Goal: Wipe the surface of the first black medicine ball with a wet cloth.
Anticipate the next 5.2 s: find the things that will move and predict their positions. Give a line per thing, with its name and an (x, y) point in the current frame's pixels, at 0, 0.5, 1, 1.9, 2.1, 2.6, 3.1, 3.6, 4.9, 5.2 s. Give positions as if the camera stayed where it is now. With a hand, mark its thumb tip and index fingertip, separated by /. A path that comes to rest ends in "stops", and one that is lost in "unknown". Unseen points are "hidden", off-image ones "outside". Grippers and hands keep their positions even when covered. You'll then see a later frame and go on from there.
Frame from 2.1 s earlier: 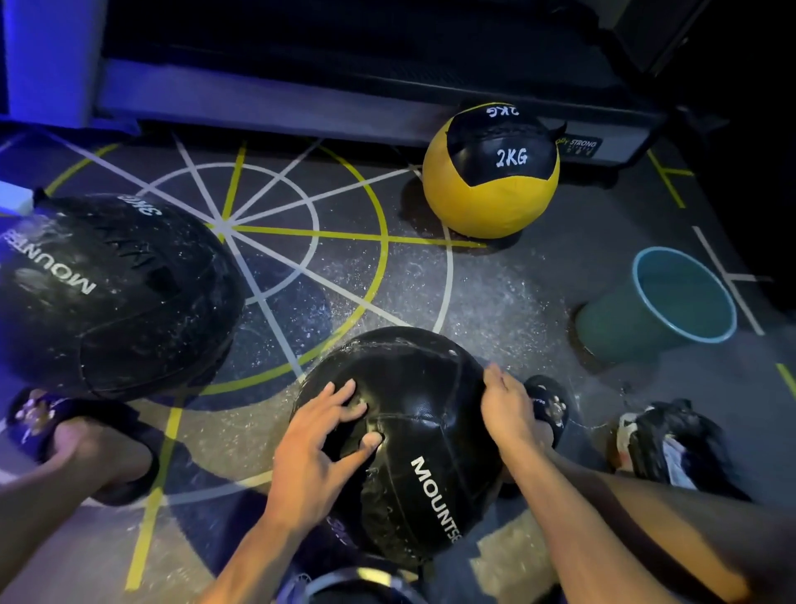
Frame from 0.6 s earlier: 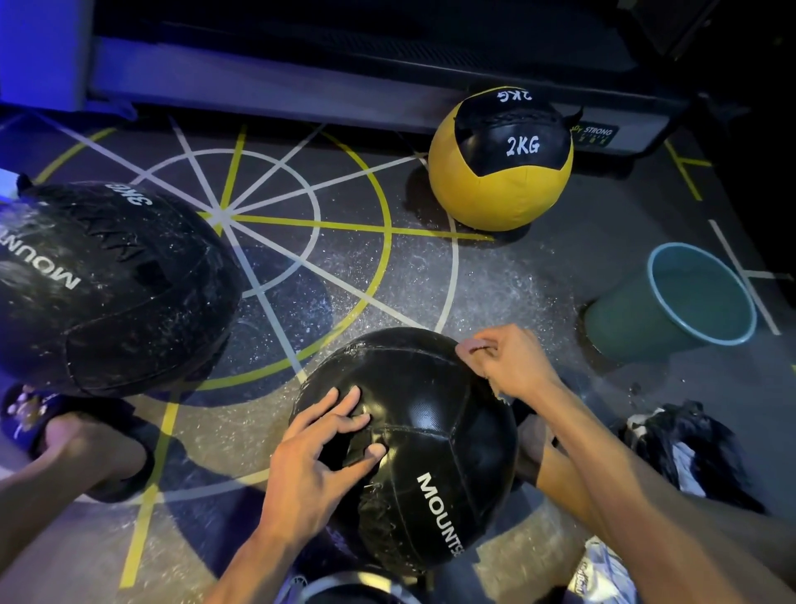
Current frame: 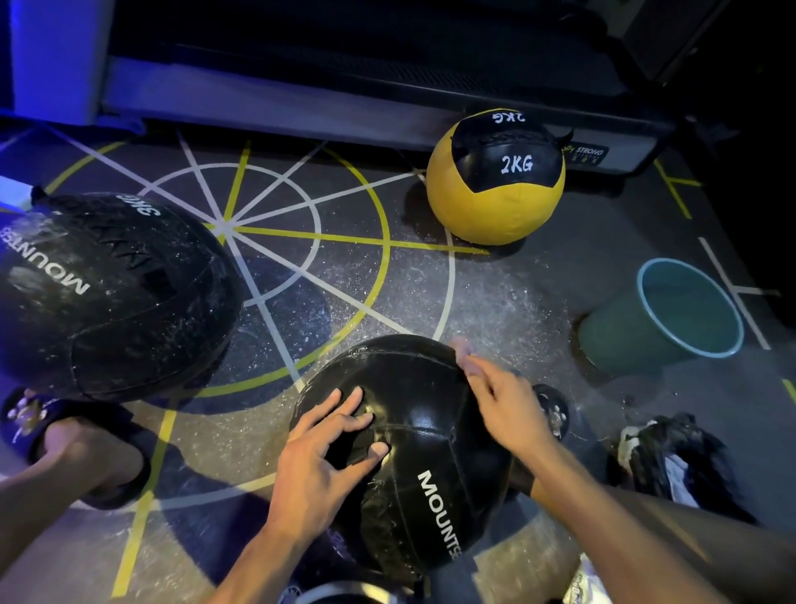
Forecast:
black 3KG medicine ball: (402, 453) (405, 450) (411, 454) (411, 452) (408, 454) (412, 453) (411, 451) (392, 450) stops
small pink cloth: (464, 354) (481, 366) (468, 341) (448, 337) (359, 349) (364, 355) (437, 336) (472, 358) (408, 324) (374, 327)
left hand: (384, 452)/(374, 422) (393, 446)/(379, 417) (408, 449)/(394, 417) (414, 447)/(403, 415) (415, 445)/(403, 414) (425, 447)/(413, 414) (414, 424)/(407, 395) (400, 402)/(397, 400) (406, 441)/(406, 404) (420, 441)/(421, 407)
right hand: (473, 370)/(461, 361) (488, 366)/(476, 364) (484, 350)/(483, 375) (444, 336)/(438, 330) (366, 350)/(351, 339) (384, 360)/(359, 350) (456, 350)/(437, 329) (479, 377)/(468, 353) (405, 316)/(411, 343) (373, 322)/(365, 332)

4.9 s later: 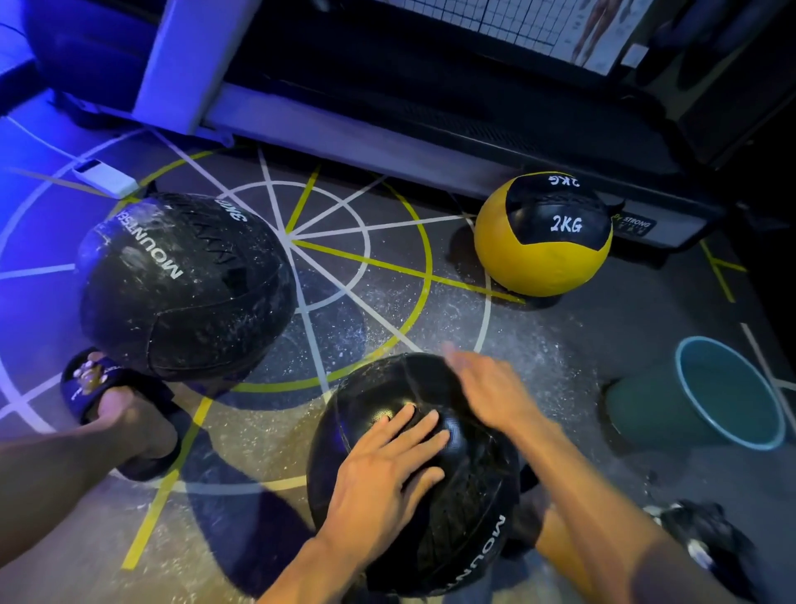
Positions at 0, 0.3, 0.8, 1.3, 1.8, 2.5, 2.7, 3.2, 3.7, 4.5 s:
black 3KG medicine ball: (414, 473) (419, 475) (420, 475) (427, 479) (440, 483) (447, 481) (449, 481) (436, 483) (409, 471) (387, 458)
small pink cloth: (453, 356) (422, 353) (464, 379) (508, 405) (526, 404) (457, 362) (451, 360) (540, 443) (493, 413) (407, 357)
left hand: (440, 467)/(443, 431) (452, 470)/(457, 437) (452, 469)/(456, 433) (457, 476)/(461, 439) (430, 485)/(438, 441) (447, 491)/(466, 455) (448, 492)/(466, 453) (366, 476)/(300, 483) (357, 478)/(340, 465) (356, 472)/(294, 394)
right hand: (453, 349)/(451, 375) (423, 349)/(411, 356) (521, 404)/(512, 427) (511, 429)/(504, 393) (533, 404)/(512, 408) (445, 376)/(428, 368) (457, 365)/(443, 366) (545, 432)/(542, 467) (522, 461)/(506, 480) (382, 378)/(380, 351)

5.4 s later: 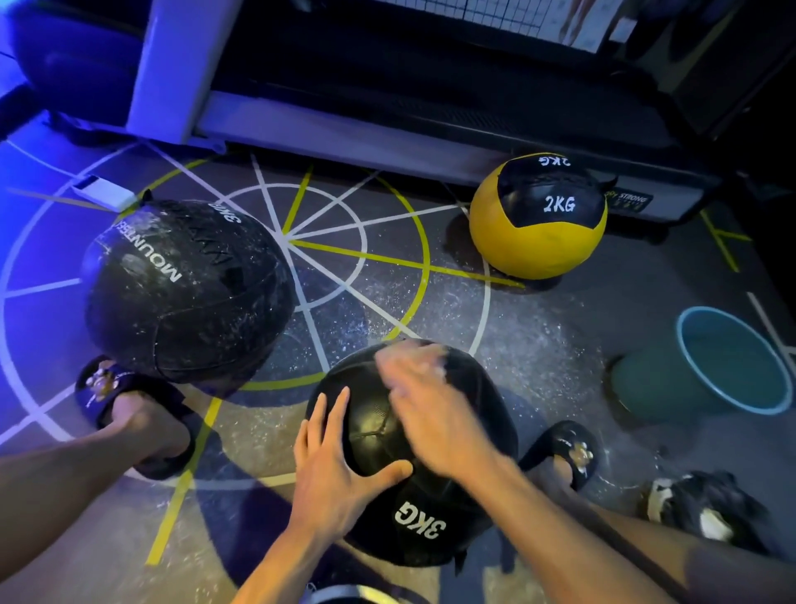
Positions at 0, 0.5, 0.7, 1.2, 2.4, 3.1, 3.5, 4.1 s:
black 3KG medicine ball: (413, 452) (418, 456) (422, 455) (421, 462) (434, 460) (445, 466) (445, 468) (440, 473)
small pink cloth: (417, 359) (402, 377) (543, 353) (411, 356) (459, 356) (476, 363) (417, 363) (535, 420)
left hand: (411, 471)/(345, 387) (425, 477)/(358, 388) (432, 475)/(360, 382) (441, 483)/(372, 392) (423, 471)/(380, 399) (446, 487)/(405, 406) (447, 482)/(408, 402) (367, 443)/(366, 460)
right hand: (402, 383)/(388, 362) (443, 367)/(430, 347) (552, 358)/(545, 338) (417, 353)/(413, 359) (431, 359)/(419, 368) (496, 372)/(476, 362) (443, 374)/(419, 358) (554, 426)/(541, 441)

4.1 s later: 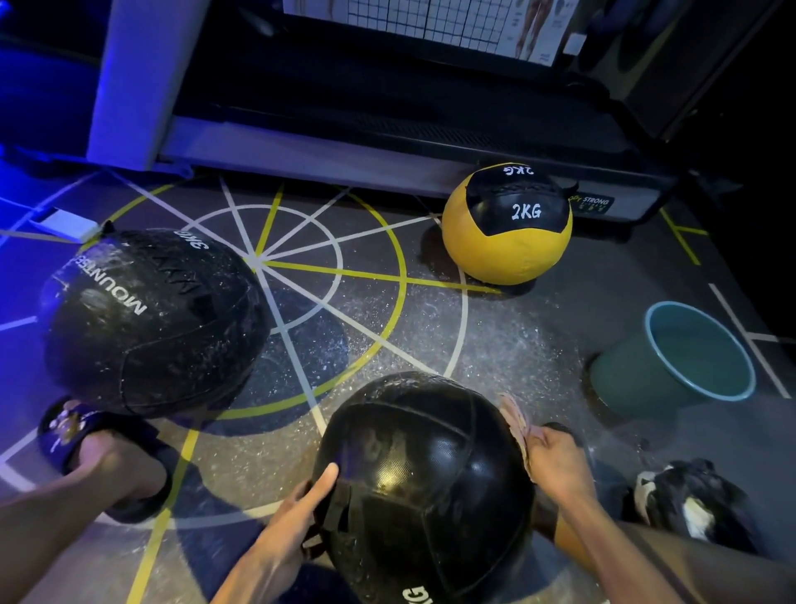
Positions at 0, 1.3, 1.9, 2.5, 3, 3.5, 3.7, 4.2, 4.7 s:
black 3KG medicine ball: (425, 489) (372, 432) (379, 435) (393, 441) (410, 448) (412, 451) (417, 456) (463, 468) (440, 474)
small pink cloth: (516, 426) (428, 358) (415, 356) (440, 371) (461, 360) (471, 359) (401, 353) (522, 379) (488, 385)
left hand: (348, 466)/(350, 482) (345, 434)/(279, 383) (366, 439)/(293, 390) (390, 443)/(323, 405) (398, 447)/(330, 400) (412, 450)/(342, 405) (413, 457)/(345, 407) (383, 458)/(363, 468) (351, 452)/(367, 474)
right hand: (535, 431)/(524, 447) (408, 367)/(414, 336) (410, 386)/(411, 349) (471, 373)/(453, 358) (438, 367)/(435, 348) (473, 368)/(462, 360) (382, 377)/(368, 362) (539, 381)/(522, 368) (500, 407)/(493, 378)

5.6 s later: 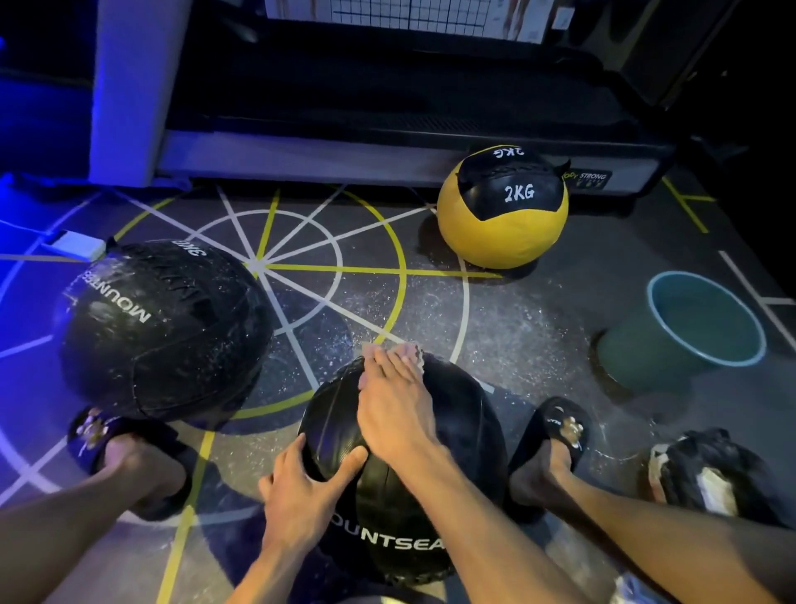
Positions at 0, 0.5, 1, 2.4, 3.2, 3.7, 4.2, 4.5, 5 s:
black 3KG medicine ball: (403, 467) (403, 471) (381, 435) (369, 418) (387, 416) (387, 416) (395, 422) stops
small pink cloth: (398, 360) (511, 426) (492, 403) (476, 387) (395, 344) (390, 354) (497, 383) (402, 334) (388, 343)
left hand: (358, 447)/(314, 438) (330, 440)/(316, 459) (311, 433)/(301, 416) (338, 438)/(282, 394) (382, 431)/(310, 394) (386, 430)/(316, 393) (406, 440)/(325, 397) (407, 439)/(331, 398) (408, 442)/(338, 402)
right hand: (372, 376)/(370, 345) (510, 420)/(496, 425) (492, 412)/(475, 422) (470, 402)/(470, 380) (401, 368)/(392, 338) (385, 372)/(382, 345) (500, 376)/(483, 389) (378, 345)/(371, 323) (389, 359)/(377, 333)

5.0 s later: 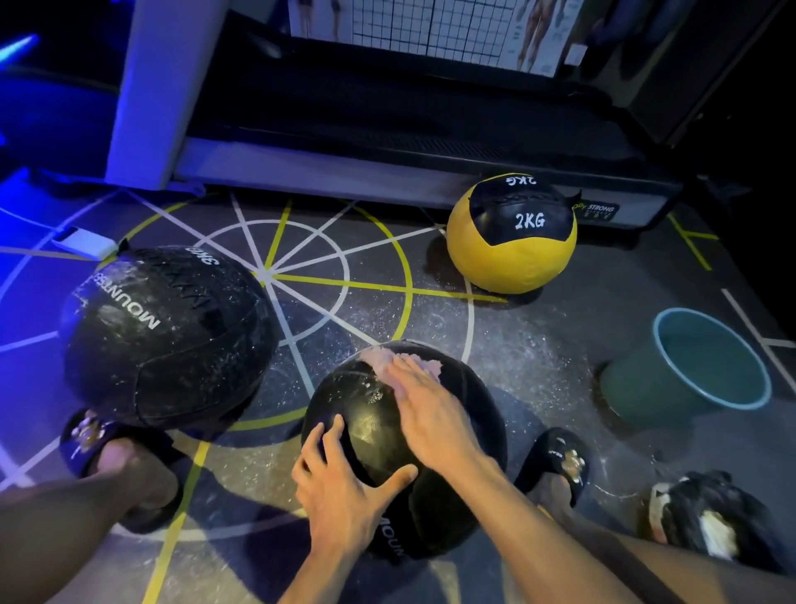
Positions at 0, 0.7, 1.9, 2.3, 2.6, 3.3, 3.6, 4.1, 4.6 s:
black 3KG medicine ball: (404, 450) (404, 457) (376, 437) (381, 438) (390, 444) (397, 453) (397, 450) (411, 456) (409, 452)
small pink cloth: (398, 366) (505, 417) (431, 373) (425, 369) (435, 371) (495, 379) (440, 398) (552, 403) (454, 358)
left hand: (414, 470)/(343, 423) (344, 457)/(331, 444) (369, 435)/(285, 409) (392, 436)/(301, 414) (403, 447)/(315, 417) (416, 471)/(322, 425) (404, 471)/(329, 428) (405, 484)/(349, 423) (409, 484)/(357, 420)
right hand: (398, 383)/(388, 355) (511, 434)/(494, 442) (428, 402)/(427, 364) (407, 393)/(412, 358) (420, 396)/(419, 366) (506, 386)/(500, 374) (406, 417)/(410, 385) (559, 409)/(546, 395) (467, 366)/(451, 353)

